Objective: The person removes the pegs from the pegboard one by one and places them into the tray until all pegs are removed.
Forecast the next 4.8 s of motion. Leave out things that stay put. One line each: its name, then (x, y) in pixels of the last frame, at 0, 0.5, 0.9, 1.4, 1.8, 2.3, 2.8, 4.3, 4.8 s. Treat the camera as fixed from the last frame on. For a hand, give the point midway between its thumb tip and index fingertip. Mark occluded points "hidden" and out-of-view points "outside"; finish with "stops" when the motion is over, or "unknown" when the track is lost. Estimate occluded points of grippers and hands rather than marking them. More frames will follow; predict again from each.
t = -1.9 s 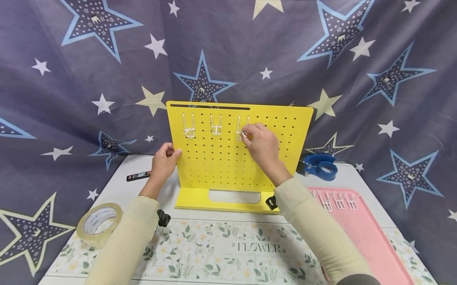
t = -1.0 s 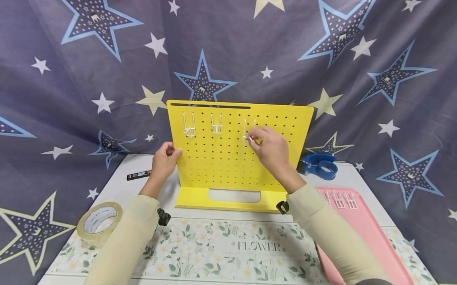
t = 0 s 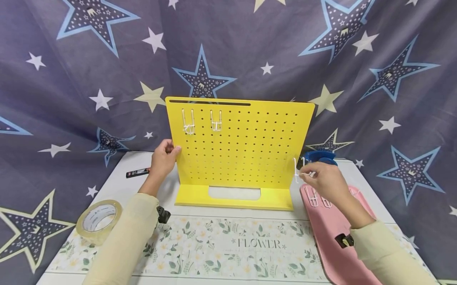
white double-prong peg hook: (299, 171) (312, 193) (321, 209) (321, 220) stops
right hand: (295, 175) (309, 195) (315, 210) (315, 219) (315, 222) (318, 221) (325, 196) (240, 136) (215, 125)

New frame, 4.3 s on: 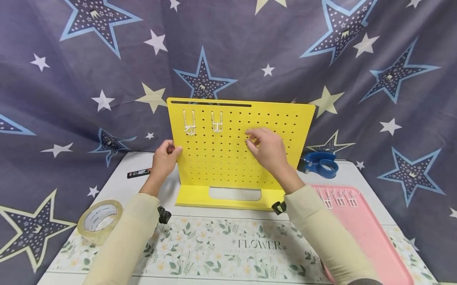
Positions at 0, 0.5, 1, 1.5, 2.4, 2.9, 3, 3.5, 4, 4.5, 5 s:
white double-prong peg hook: (217, 123) (217, 123) (217, 122) (216, 122) (220, 124) (242, 133) (247, 137) (278, 151) (305, 169) (330, 188) (343, 206)
right hand: (241, 137) (216, 125) (211, 123) (212, 123) (215, 125) (236, 136) (242, 138) (274, 153) (301, 171) (325, 185) (336, 204)

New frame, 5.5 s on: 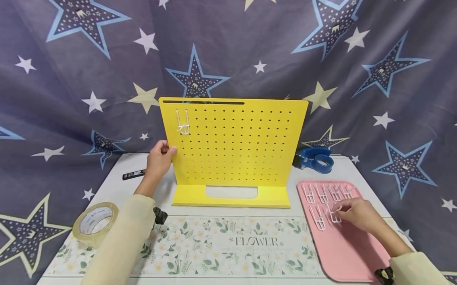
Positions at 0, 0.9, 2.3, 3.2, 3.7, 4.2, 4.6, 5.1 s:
right hand: (327, 212) (325, 216) (316, 178) (263, 156) (228, 141) (195, 133) (180, 128) (178, 127)

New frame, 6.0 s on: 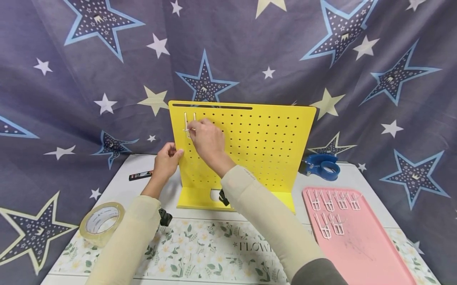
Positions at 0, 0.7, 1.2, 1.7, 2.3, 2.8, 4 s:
white double-prong peg hook: (190, 124) (187, 125) (203, 130) (227, 141) (259, 148) (294, 161) (356, 218)
right hand: (185, 129) (183, 128) (198, 135) (222, 146) (253, 152) (290, 165) (349, 218)

